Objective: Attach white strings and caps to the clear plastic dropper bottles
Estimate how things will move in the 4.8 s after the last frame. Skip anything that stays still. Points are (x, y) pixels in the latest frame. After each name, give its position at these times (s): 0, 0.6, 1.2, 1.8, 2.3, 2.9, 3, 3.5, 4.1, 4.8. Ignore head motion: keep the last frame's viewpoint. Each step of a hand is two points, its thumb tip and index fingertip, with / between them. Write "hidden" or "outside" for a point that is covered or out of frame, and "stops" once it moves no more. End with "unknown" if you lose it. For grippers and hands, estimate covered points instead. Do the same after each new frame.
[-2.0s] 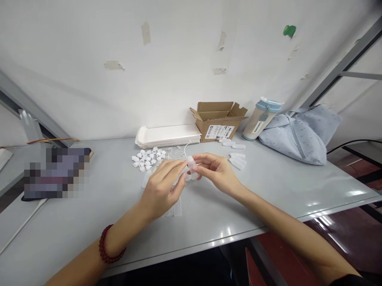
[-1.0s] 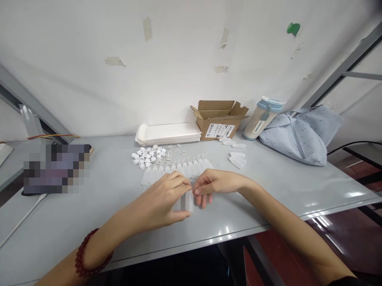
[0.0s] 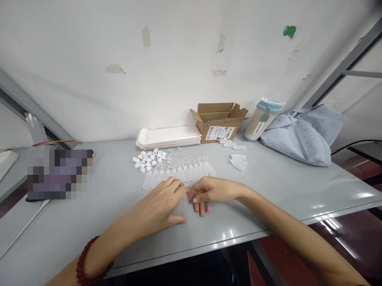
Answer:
clear plastic dropper bottle: (226, 142) (226, 141) (225, 141) (222, 143) (202, 150) (188, 170) (188, 170) (187, 173) stops
white cap with string: hidden hidden hidden (168, 144) (167, 156) (177, 169) (177, 168) (177, 167) (182, 161) (186, 161)
left hand: (189, 219)/(190, 200) (167, 156)/(167, 157) (169, 150)/(173, 150) (161, 150)/(168, 143) (171, 156)/(168, 153) (180, 163)/(182, 165) (181, 163)/(183, 166) (180, 164)/(182, 168) (185, 166)/(188, 170) (188, 183)/(192, 165)
right hand: (193, 201)/(190, 206) (223, 150)/(220, 153) (232, 144)/(224, 137) (225, 146)/(219, 140) (204, 155)/(200, 149) (189, 175)/(184, 167) (188, 175)/(184, 168) (188, 179)/(180, 162) (188, 175)/(183, 164) (192, 170)/(183, 165)

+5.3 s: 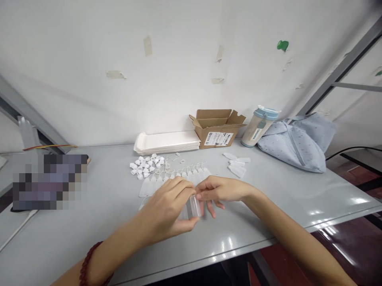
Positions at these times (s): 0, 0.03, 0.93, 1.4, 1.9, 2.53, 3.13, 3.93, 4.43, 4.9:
clear plastic dropper bottle: hidden hidden (237, 165) (237, 165) (236, 166) (235, 167) (219, 162) (193, 183) (193, 179) (192, 177)
white cap with string: hidden hidden hidden hidden hidden (161, 161) (165, 162) (188, 179) (189, 176) (189, 172)
left hand: (194, 213)/(199, 199) (194, 215)/(198, 202) (189, 218)/(190, 205) (194, 222)/(192, 210) (153, 170)/(160, 169) (159, 165)/(162, 165) (164, 161)/(163, 159) (183, 179)/(190, 180) (184, 179)/(192, 177) (185, 185)/(196, 180)
right hand: (194, 199)/(199, 209) (194, 202)/(201, 210) (195, 216)/(202, 215) (195, 217)/(203, 216) (221, 165)/(222, 169) (237, 170)/(239, 171) (218, 164)/(221, 163) (190, 188)/(192, 185) (190, 183)/(190, 178) (194, 183)/(190, 171)

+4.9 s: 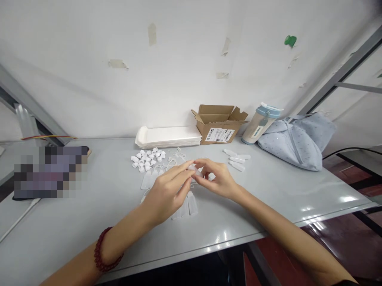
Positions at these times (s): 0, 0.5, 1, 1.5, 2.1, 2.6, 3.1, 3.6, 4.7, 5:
clear plastic dropper bottle: (196, 170) (195, 169) (194, 172) (195, 174) (198, 180) (202, 196) (200, 204) (199, 204) stops
white cap with string: (192, 165) (190, 161) (191, 162) (192, 163) (194, 169) (199, 185) hidden hidden (197, 191) (197, 191)
left hand: (188, 178)/(198, 174) (190, 183)/(199, 172) (187, 177)/(195, 170) (192, 180)/(195, 167) (197, 185)/(200, 171) (203, 201)/(206, 188) (200, 211)/(202, 201) (199, 209)/(199, 199) (175, 165)/(173, 166) (174, 166)/(175, 163)
right hand: (196, 176)/(192, 165) (196, 174)/(190, 162) (196, 172)/(192, 163) (196, 169)/(192, 165) (198, 173)/(195, 171) (203, 187)/(202, 192) (207, 199)/(208, 202) (207, 200)/(206, 201) (223, 162)/(223, 167) (243, 150)/(240, 149)

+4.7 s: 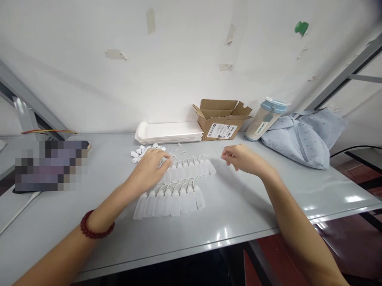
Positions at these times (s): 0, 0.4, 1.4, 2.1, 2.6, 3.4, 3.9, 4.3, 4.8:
clear plastic dropper bottle: (231, 149) (231, 149) (233, 147) (199, 160) (199, 159) (204, 161) (197, 163) (202, 163) (204, 163)
white cap with string: hidden hidden (173, 151) (187, 155) (185, 154) (188, 153) (186, 154) (186, 153) (191, 157)
left hand: (174, 161)/(173, 163) (173, 162)/(174, 159) (172, 161)/(175, 149) (182, 171)/(190, 158) (181, 169)/(189, 157) (181, 168)/(188, 156) (180, 167)/(187, 156) (179, 168)/(187, 156) (183, 173)/(195, 161)
right hand: (224, 159)/(224, 164) (245, 147)/(242, 146) (226, 148)/(225, 143) (199, 166)/(192, 155) (199, 166)/(194, 155) (200, 166)/(194, 154) (200, 167)/(192, 155) stops

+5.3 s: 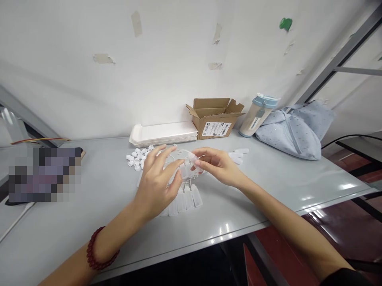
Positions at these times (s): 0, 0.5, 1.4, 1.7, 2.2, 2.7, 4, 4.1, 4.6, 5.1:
clear plastic dropper bottle: (193, 160) (189, 171) (196, 170) (200, 177) (204, 194) stops
clear plastic dropper bottle: hidden (236, 159) (236, 159) (236, 159) (236, 159) (236, 159) (228, 146) (218, 143) (194, 166) (193, 167)
white cap with string: (187, 153) (183, 166) (195, 160) (197, 164) hidden hidden (199, 184) stops
white cap with string: hidden hidden hidden hidden hidden hidden (165, 150) (167, 153) (184, 166) (182, 164)
left hand: (178, 169)/(186, 161) (187, 169)/(186, 178) (195, 180)/(199, 163) (199, 184)/(201, 168) (204, 203)/(205, 191) (205, 203)/(203, 190) (166, 149)/(168, 151) (169, 151)/(169, 152) (184, 164)/(186, 160) (186, 163)/(187, 161)
right hand: (195, 163)/(189, 157) (189, 177)/(186, 162) (192, 171)/(190, 163) (197, 174)/(192, 174) (207, 193)/(209, 197) (209, 190)/(210, 195) (224, 151)/(225, 151) (216, 148)/(216, 146) (192, 172)/(191, 166) (191, 173)/(189, 166)

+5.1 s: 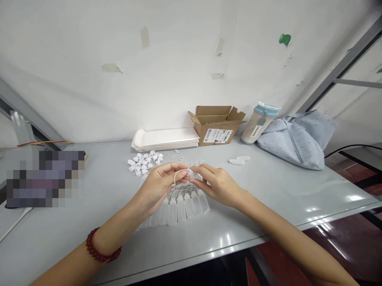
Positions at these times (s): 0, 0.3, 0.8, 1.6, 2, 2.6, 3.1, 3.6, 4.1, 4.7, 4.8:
clear plastic dropper bottle: (195, 175) (195, 172) (194, 174) (197, 175) (195, 176) (215, 202) (210, 201) stops
white cap with string: (183, 171) (183, 169) (183, 170) (192, 162) (191, 162) hidden hidden (206, 190) stops
white cap with string: hidden hidden hidden hidden hidden hidden hidden hidden (180, 155) (171, 169) (174, 171)
left hand: (187, 170)/(189, 168) (189, 170)/(191, 169) (191, 174)/(189, 172) (191, 180)/(194, 170) (191, 181)/(195, 168) (215, 211)/(216, 197) (210, 208)/(211, 197) (180, 158)/(181, 161) (180, 156)/(180, 162) (170, 171)/(170, 173) (172, 172)/(173, 174)
right hand: (192, 180)/(190, 173) (193, 179)/(188, 170) (193, 180)/(188, 169) (199, 168)/(189, 171) (196, 170)/(188, 168) (217, 195)/(220, 201) (216, 195)/(218, 199) (241, 162)/(239, 162) (236, 165)/(235, 160) (233, 163)/(232, 159) (228, 163)/(229, 161)

